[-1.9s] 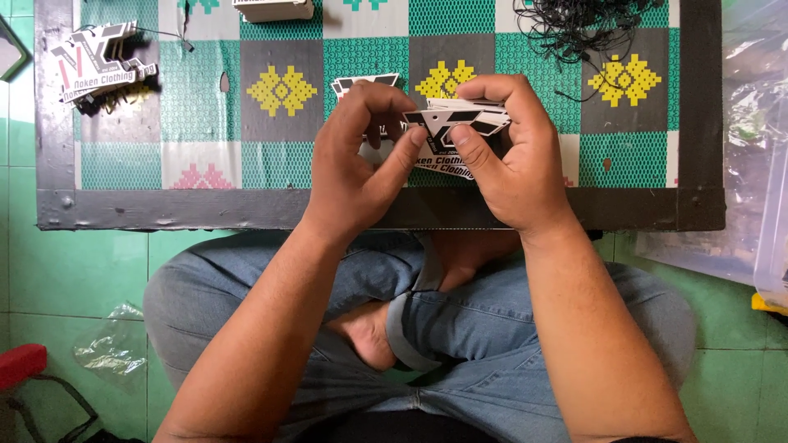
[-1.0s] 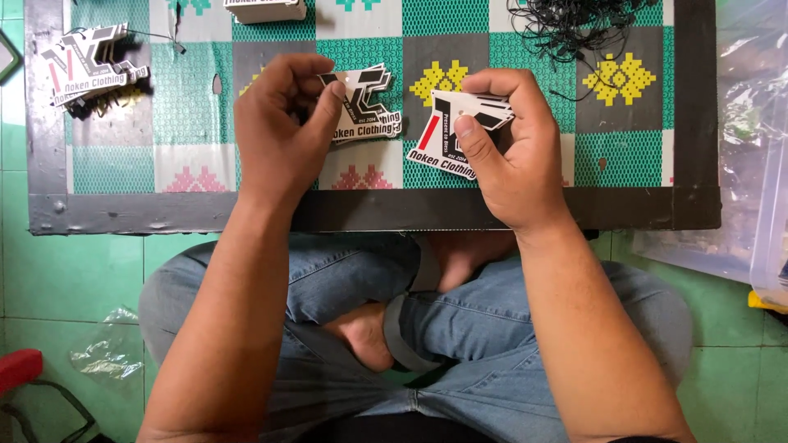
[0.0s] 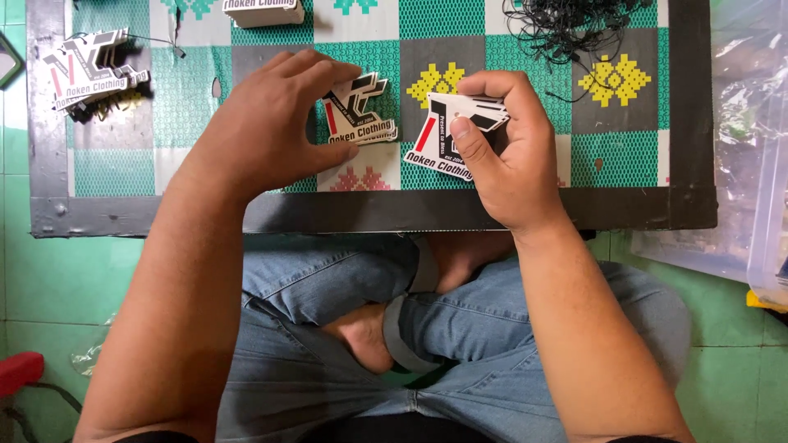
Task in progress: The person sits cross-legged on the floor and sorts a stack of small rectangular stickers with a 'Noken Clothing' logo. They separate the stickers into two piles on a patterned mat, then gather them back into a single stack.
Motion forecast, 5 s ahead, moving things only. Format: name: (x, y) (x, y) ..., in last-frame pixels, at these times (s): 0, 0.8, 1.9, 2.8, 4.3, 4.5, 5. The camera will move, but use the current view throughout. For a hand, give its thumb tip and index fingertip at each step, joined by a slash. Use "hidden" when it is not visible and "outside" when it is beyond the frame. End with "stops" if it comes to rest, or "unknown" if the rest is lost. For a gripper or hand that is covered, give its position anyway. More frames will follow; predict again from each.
Noken Clothing sticker: (357, 110) (362, 115) (350, 91) (350, 91) hidden hidden hidden
Noken Clothing sticker: hidden hidden hidden (439, 141) (358, 108) stops
left hand: (353, 150)/(355, 71) (353, 151)/(372, 76) (442, 177)/(433, 100) (442, 179)/(421, 108) (361, 148)/(329, 80) (362, 149)/(330, 79) (363, 150)/(329, 67)
right hand: (457, 120)/(463, 94) (458, 118)/(464, 93) (451, 120)/(458, 90) (452, 123)/(460, 88) (474, 111)/(481, 75) stops

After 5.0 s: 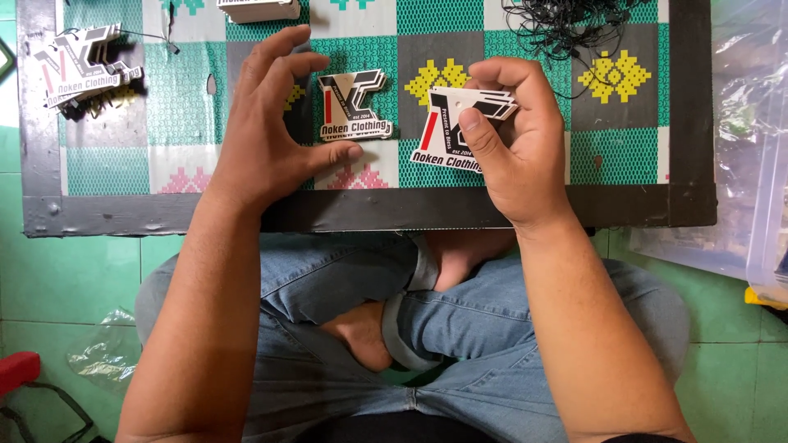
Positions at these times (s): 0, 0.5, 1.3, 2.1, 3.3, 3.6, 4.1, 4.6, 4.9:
Noken Clothing sticker: hidden hidden (450, 131) (366, 112) hidden hidden hidden hidden hidden
Noken Clothing sticker: hidden hidden hidden hidden (455, 133) (453, 134) (389, 115) (371, 108) (363, 103)
left hand: (362, 148)/(326, 64) (372, 158)/(331, 59) (437, 171)/(427, 91) (363, 153)/(330, 74) (446, 177)/(440, 89) (441, 173)/(431, 93) (377, 156)/(356, 74) (361, 150)/(333, 69) (352, 147)/(323, 65)

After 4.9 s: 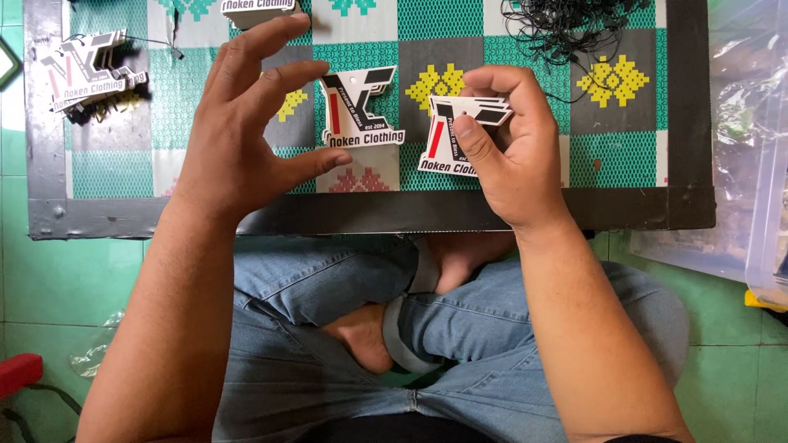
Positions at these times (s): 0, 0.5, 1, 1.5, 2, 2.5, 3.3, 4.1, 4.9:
Noken Clothing sticker: hidden hidden (456, 140) (445, 136) (399, 129) (386, 119) (356, 114) hidden hidden
Noken Clothing sticker: hidden hidden hidden hidden hidden hidden hidden (445, 135) (360, 111)
left hand: (352, 152)/(324, 72) (377, 169)/(355, 77) (445, 186)/(446, 97) (432, 172)/(423, 100) (388, 163)/(372, 86) (373, 157)/(355, 80) (387, 176)/(375, 80) (433, 171)/(429, 97) (356, 153)/(335, 70)

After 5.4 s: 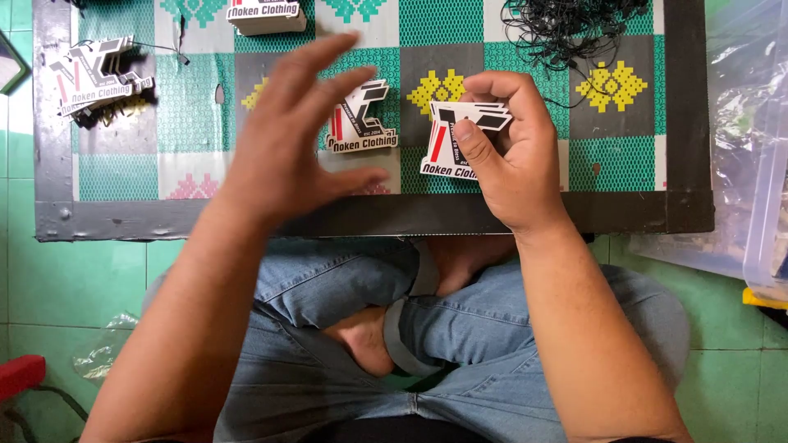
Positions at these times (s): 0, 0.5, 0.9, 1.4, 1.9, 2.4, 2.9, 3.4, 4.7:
Noken Clothing sticker: hidden (460, 142) (438, 138) (446, 136) (434, 134) (362, 107) (352, 98) (364, 99) hidden
left hand: (388, 166)/(372, 69) (449, 174)/(459, 98) (427, 171)/(425, 101) (441, 170)/(433, 98) (429, 172)/(419, 94) (359, 150)/(337, 70) (348, 140)/(324, 72) (355, 140)/(344, 79) (435, 185)/(424, 99)

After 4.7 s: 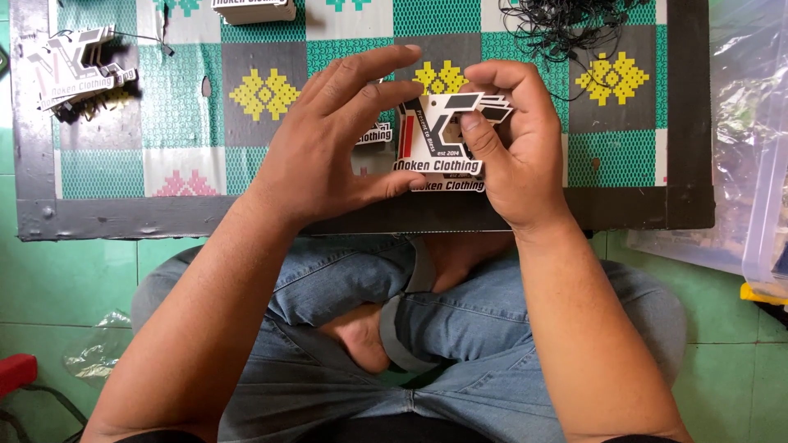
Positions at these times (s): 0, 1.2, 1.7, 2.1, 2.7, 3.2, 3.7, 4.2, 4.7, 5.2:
Noken Clothing sticker: (446, 175) (446, 175) (446, 175) (446, 175) (446, 175) (446, 175) (450, 157) (365, 117) (344, 104) (330, 95)
Noken Clothing sticker: (436, 134) (345, 111) (345, 111) (345, 111) hidden hidden hidden hidden hidden hidden
Noken Clothing sticker: hidden (432, 140) (433, 135) (406, 125) (346, 112) (343, 111) hidden hidden hidden hidden
left hand: (430, 183)/(418, 92) (342, 151)/(314, 57) (430, 177)/(413, 90) (399, 171)/(382, 80) (344, 159)/(316, 68) (384, 191)/(363, 72) (428, 192)/(424, 116) (348, 162)/(328, 82) (325, 145)/(304, 65) (449, 191)/(456, 90)

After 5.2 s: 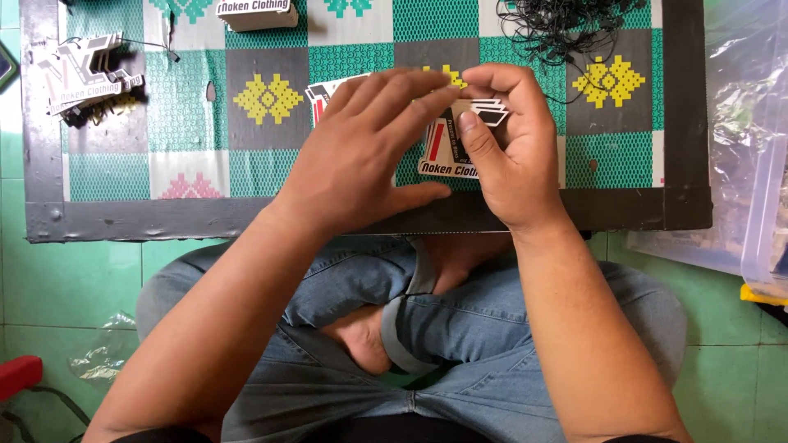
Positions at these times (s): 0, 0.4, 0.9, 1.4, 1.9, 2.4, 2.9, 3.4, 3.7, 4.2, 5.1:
Noken Clothing sticker: hidden (448, 127) (449, 126) (445, 124) (337, 108) (334, 101) hidden hidden hidden hidden hidden
Noken Clothing sticker: hidden hidden hidden hidden hidden hidden (448, 133) (451, 129) (438, 124) (346, 115) hidden
left hand: (448, 192)/(453, 93) (444, 174)/(438, 79) (445, 184)/(438, 75) (439, 184)/(429, 74) (341, 156)/(309, 65) (336, 151)/(308, 52) (438, 183)/(434, 84) (443, 180)/(435, 87) (428, 175)/(417, 77) (343, 166)/(318, 76) (430, 183)/(423, 79)
right hand: (464, 111)/(469, 77) (469, 112)/(470, 80) (479, 107)/(485, 74) (483, 106)/(491, 71) (479, 107)/(485, 75) (477, 109)/(483, 76) (474, 109)/(480, 76) (476, 114)/(486, 70) (480, 111)/(490, 69) (473, 114)/(483, 72) (471, 112)/(481, 73)

